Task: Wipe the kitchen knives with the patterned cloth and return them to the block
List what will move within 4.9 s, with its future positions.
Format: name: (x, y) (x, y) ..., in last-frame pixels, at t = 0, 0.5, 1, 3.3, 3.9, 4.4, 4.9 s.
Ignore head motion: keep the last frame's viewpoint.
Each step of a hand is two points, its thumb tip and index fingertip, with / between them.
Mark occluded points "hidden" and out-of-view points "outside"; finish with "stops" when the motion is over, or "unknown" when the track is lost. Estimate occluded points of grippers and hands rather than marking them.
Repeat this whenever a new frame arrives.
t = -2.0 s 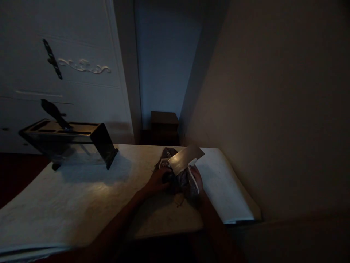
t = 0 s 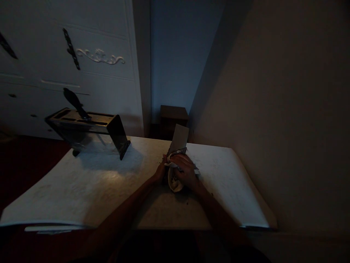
steel cleaver with dark handle: (178, 144) (176, 145) (180, 150) (180, 152) (179, 150) stops
patterned cloth: (177, 175) (182, 172) (191, 163) hidden (188, 175) (186, 172) (190, 169)
left hand: (166, 153)/(172, 167) (165, 152)/(170, 166) (170, 154)/(171, 168) (167, 156)/(166, 171) (167, 154)/(167, 169) (173, 157)/(174, 165) (174, 159)/(170, 164)
right hand: (174, 166)/(168, 160) (183, 160)/(180, 155) (204, 150)/(204, 150) unknown

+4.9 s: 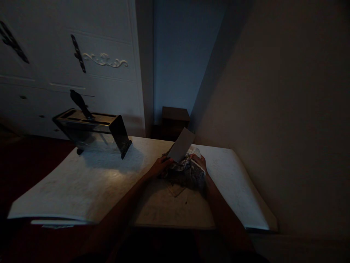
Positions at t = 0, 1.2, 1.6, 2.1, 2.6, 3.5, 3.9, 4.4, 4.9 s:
steel cleaver with dark handle: (179, 148) (179, 142) (179, 143) (179, 143) (178, 148) (181, 160) (181, 161) (180, 156) (175, 150)
patterned cloth: (189, 169) (179, 177) (179, 178) (179, 178) (189, 167) (191, 169) (192, 171) (192, 172) (191, 169)
left hand: (174, 159)/(170, 164) (167, 160)/(171, 156) (168, 160)/(173, 157) (167, 160)/(171, 159) (167, 156)/(168, 164) (171, 165)/(169, 176) (171, 165)/(168, 175) (167, 161)/(167, 171) (164, 157)/(166, 166)
right hand: (191, 155)/(191, 155) (174, 167)/(173, 158) (175, 169)/(171, 157) (176, 168)/(172, 158) (200, 153)/(201, 154) (201, 154)/(200, 149) (201, 155)/(200, 150) (200, 156)/(198, 153) (201, 154)/(203, 155)

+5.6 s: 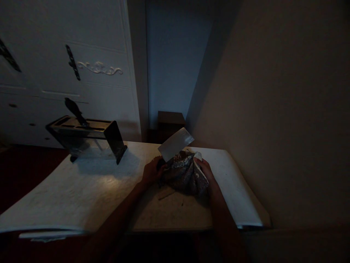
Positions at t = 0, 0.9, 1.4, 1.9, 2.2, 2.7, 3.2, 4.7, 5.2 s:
steel cleaver with dark handle: (173, 147) (179, 156) (177, 152) (179, 152) (180, 150) (179, 149) (179, 151) (177, 158) (178, 157)
patterned cloth: (185, 174) (196, 167) (194, 169) (192, 170) (183, 175) (181, 177) (181, 172) (190, 168) (192, 167)
left hand: (166, 165)/(163, 158) (168, 170)/(168, 164) (167, 168)/(166, 161) (169, 169)/(168, 161) (170, 169)/(169, 161) (168, 167)/(167, 159) (168, 170)/(170, 162) (168, 172)/(170, 166) (166, 170)/(169, 165)
right hand: (194, 158)/(193, 158) (204, 155)/(205, 153) unknown

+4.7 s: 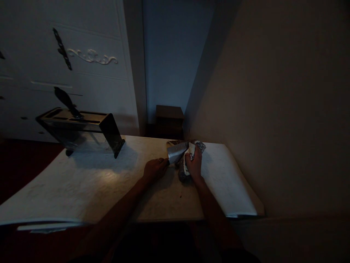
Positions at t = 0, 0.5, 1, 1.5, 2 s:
steel cleaver with dark handle: (176, 152) (177, 152) (178, 150) (178, 147) (182, 148)
patterned cloth: (188, 162) (190, 161) (193, 165) (184, 173) (179, 176)
right hand: (188, 154)/(195, 144) (195, 154)/(200, 148) (200, 154)/(201, 154) (184, 161)/(184, 156) (176, 164)/(176, 158)

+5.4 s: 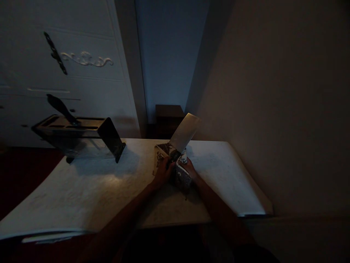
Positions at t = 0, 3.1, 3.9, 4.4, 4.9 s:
steel cleaver with dark handle: (182, 136) (191, 139) (194, 144) (194, 145) (191, 147)
left hand: (173, 163)/(173, 158) (179, 173)/(176, 164) (173, 169)/(174, 160) (173, 167)/(173, 160) (169, 164)/(169, 159)

